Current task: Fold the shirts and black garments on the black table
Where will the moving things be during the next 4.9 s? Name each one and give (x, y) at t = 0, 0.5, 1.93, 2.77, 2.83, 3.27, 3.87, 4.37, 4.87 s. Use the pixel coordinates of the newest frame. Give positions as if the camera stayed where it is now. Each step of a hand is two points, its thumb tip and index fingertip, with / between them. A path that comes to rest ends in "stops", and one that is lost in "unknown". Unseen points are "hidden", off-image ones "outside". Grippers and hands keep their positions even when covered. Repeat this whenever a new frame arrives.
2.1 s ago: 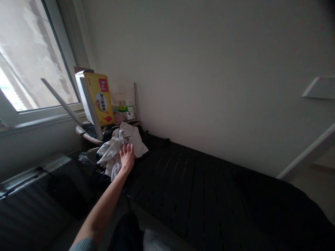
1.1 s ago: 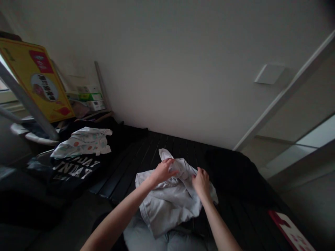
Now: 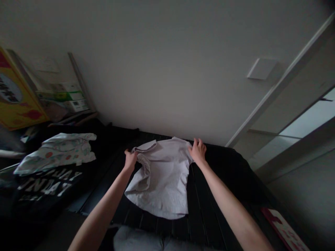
plain white T-shirt: (162, 178) (164, 179) (167, 177) (163, 180) (164, 181) (161, 180) (164, 180) (173, 183) (176, 181)
left hand: (137, 151)/(128, 146) (143, 180)/(149, 172) unknown
right hand: (191, 146)/(195, 140) (188, 182)/(182, 174) (187, 140)/(189, 136) (199, 149)/(197, 149) (199, 148)/(197, 148) (170, 162)/(168, 157) (119, 206)/(121, 186) (149, 199)/(147, 181) (165, 202)/(165, 187)

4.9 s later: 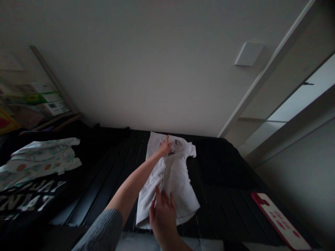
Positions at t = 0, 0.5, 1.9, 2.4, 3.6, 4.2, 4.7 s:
plain white T-shirt: (169, 178) (165, 183) (150, 183) (149, 182) (145, 196) (147, 169) (150, 168)
left hand: (171, 143)/(168, 136) (163, 153)/(161, 148) (148, 186)/(148, 174) (146, 206)/(152, 191) outside (140, 146)/(144, 142) (150, 163)/(149, 155)
right hand: (156, 202)/(156, 186) (183, 163)/(186, 157) (149, 148)/(150, 144) (162, 193)/(163, 184) (167, 248)/outside (159, 145)/(158, 142) (155, 160)/(160, 152)

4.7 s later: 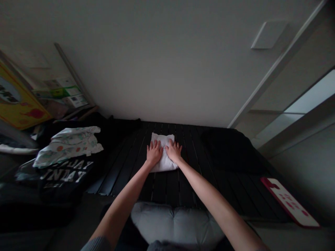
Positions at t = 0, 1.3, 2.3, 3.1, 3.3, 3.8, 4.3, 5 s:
plain white T-shirt: (163, 152) (213, 149) (237, 149) stops
patterned baby shirt: (70, 145) (70, 145) (70, 145) (70, 145) (67, 147) (103, 152) (164, 155) (167, 153)
black shirt with white lettering: (64, 173) (64, 173) (64, 173) (64, 173) (64, 173) (87, 179) (135, 180) (127, 165)
left hand: (162, 148)/(160, 142) (207, 144)/(207, 137) (189, 150)/(190, 140) (114, 149)/(111, 142) (99, 154)/(100, 150) (128, 149)/(131, 145) (165, 164)/(169, 155) (128, 160)/(128, 155)
right hand: (166, 147)/(171, 140) (223, 137)/(218, 136) (223, 147)/(228, 141) (181, 155)/(184, 151) (177, 157)/(179, 154) (172, 160)/(173, 156) (186, 159)/(184, 154) (195, 145)/(193, 144)

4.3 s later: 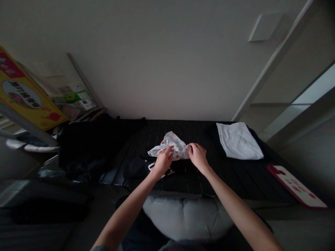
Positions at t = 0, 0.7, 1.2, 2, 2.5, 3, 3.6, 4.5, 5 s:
patterned baby shirt: (170, 146) (173, 145) (175, 148) (175, 148) (171, 155) (171, 150) (174, 141) (177, 147) (180, 151)
black shirt with white lettering: (146, 167) (136, 157) (115, 157) stops
left hand: (172, 154)/(175, 147) (137, 153)/(137, 149) (135, 143)/(132, 138) (150, 159)/(154, 156) (153, 145)/(152, 145) (146, 137)/(145, 139) unknown
right hand: (191, 150)/(189, 146) (199, 136)/(197, 135) (202, 147)/(203, 144) (173, 157)/(172, 157) (195, 152)/(202, 151) (209, 137)/(208, 135) (200, 125)/(199, 123) (202, 150)/(202, 146) (169, 169)/(168, 162)

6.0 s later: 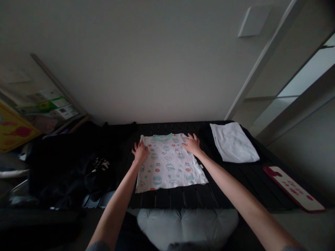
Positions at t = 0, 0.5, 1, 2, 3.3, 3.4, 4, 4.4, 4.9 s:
patterned baby shirt: (169, 162) (171, 161) (177, 161) (178, 159) (170, 160) (171, 160) (171, 158) (170, 160) (171, 178)
left hand: (146, 147)/(143, 140) (154, 142)/(152, 135) (178, 148)/(175, 138) (165, 168)/(164, 169) (175, 177)/(174, 165) (175, 177)/(174, 165) (175, 177)/(174, 166) (172, 189)/(172, 176) (159, 212)/(168, 206)
right hand: (183, 144)/(184, 140) (187, 142)/(189, 138) (187, 143)/(191, 137) (188, 143)/(191, 138) (163, 146)/(163, 137) (164, 145)/(163, 137) (187, 168)/(189, 167) (183, 198)/(179, 187) (193, 213)/(183, 208)

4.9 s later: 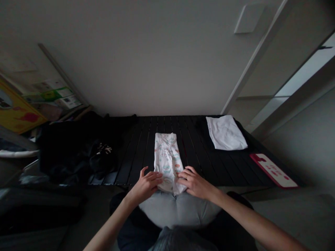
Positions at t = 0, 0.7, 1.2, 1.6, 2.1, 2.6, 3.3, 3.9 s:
patterned baby shirt: (168, 162) (166, 143) (166, 146) (187, 136) (229, 128) (226, 131) stops
black shirt with white lettering: (103, 157) (103, 157) (103, 157) (103, 157) (103, 157) (103, 157) (104, 160) (167, 146)
left hand: (156, 187)/(164, 183) (158, 136)/(156, 128) (160, 146)/(160, 139) (183, 137)/(183, 130) (202, 138)/(202, 126) (144, 140)/(145, 133) (115, 136)/(117, 136) (154, 129)/(152, 136)
right hand: (186, 188)/(177, 184) (175, 135)/(177, 131) (175, 141)/(175, 139) (197, 129)/(193, 128) (222, 127)/(223, 120) (184, 148)/(185, 142) (184, 149)/(186, 144) (187, 136)/(186, 135)

